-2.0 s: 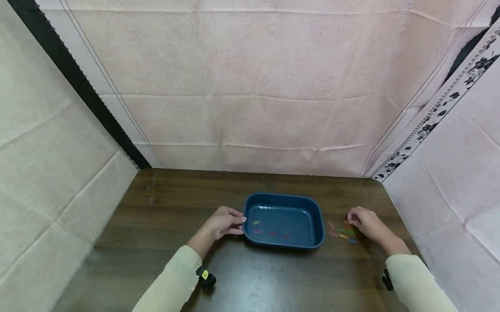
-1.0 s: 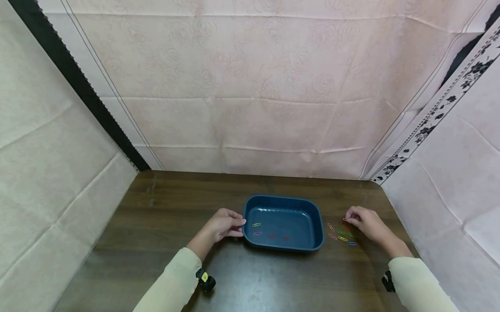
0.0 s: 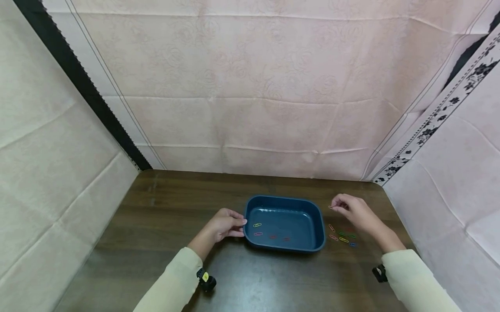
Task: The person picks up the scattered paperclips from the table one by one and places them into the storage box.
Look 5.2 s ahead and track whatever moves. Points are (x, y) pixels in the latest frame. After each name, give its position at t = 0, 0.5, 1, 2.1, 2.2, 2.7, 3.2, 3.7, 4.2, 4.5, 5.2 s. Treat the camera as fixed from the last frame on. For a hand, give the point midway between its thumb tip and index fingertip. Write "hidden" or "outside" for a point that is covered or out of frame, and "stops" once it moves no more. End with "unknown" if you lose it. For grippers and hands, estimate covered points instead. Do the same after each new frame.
pink paperclip: (330, 207) (320, 205) (308, 206) (286, 212) (285, 213) (278, 216) (273, 221) (272, 225) stops
right hand: (330, 208) (320, 206) (308, 206) (286, 212) (284, 213) (278, 217) (272, 222) (271, 225) stops

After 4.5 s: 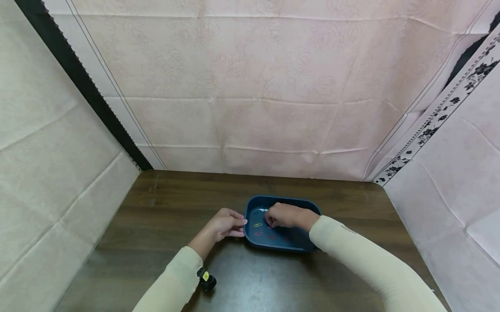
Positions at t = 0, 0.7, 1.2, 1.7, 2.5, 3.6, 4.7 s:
right hand: (268, 227) (268, 227) (269, 222) (276, 219) (301, 211) (334, 211) (349, 227)

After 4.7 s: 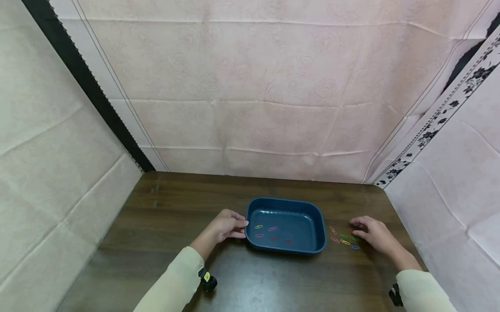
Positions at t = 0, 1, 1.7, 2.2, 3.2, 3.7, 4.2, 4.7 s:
red paperclip: (352, 231) (352, 231) (351, 232) (351, 232) (347, 227) (340, 219) (331, 215) (317, 214)
right hand: (349, 228) (348, 231) (349, 231) (350, 232) (345, 226) (339, 217) (329, 214) (315, 213)

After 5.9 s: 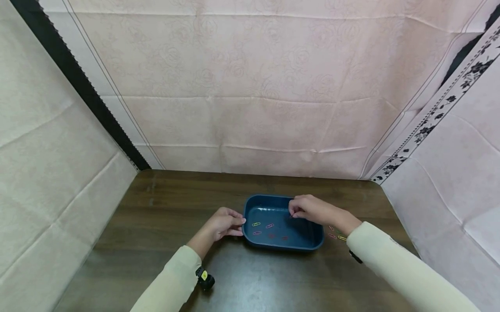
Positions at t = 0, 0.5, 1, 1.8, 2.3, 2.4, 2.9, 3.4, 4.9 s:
red paperclip: (292, 217) (286, 220) (283, 224) (282, 227) stops
right hand: (291, 217) (284, 220) (281, 224) (278, 227) (278, 227) (277, 227) (277, 221) (282, 215) (318, 207)

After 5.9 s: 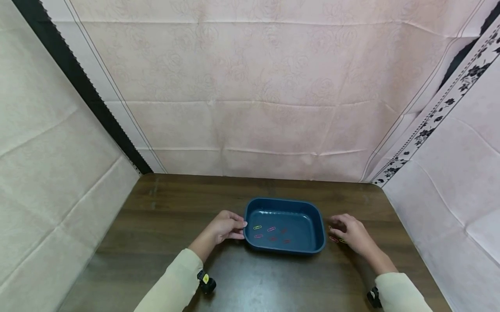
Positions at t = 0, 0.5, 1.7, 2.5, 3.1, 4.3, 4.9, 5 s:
light pink paperclip: (331, 229) (331, 229) (331, 229) (331, 226) (328, 215) (294, 208) (280, 211) (278, 211)
right hand: (329, 225) (330, 228) (331, 229) (331, 227) (329, 215) (294, 209) (278, 211) (277, 211)

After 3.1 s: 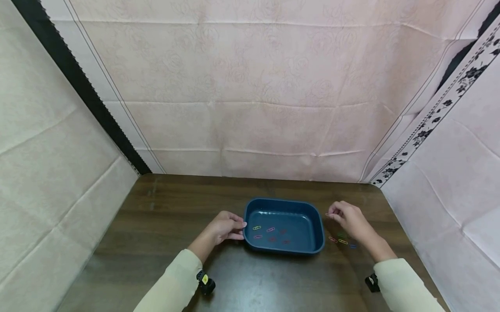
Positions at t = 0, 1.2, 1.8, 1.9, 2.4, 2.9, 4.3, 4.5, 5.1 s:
light pink paperclip: (327, 215) (294, 209) (280, 211) (277, 211) (268, 214) (262, 217) (258, 220) stops
right hand: (328, 216) (293, 209) (278, 211) (276, 212) (267, 214) (262, 217) (256, 222) stops

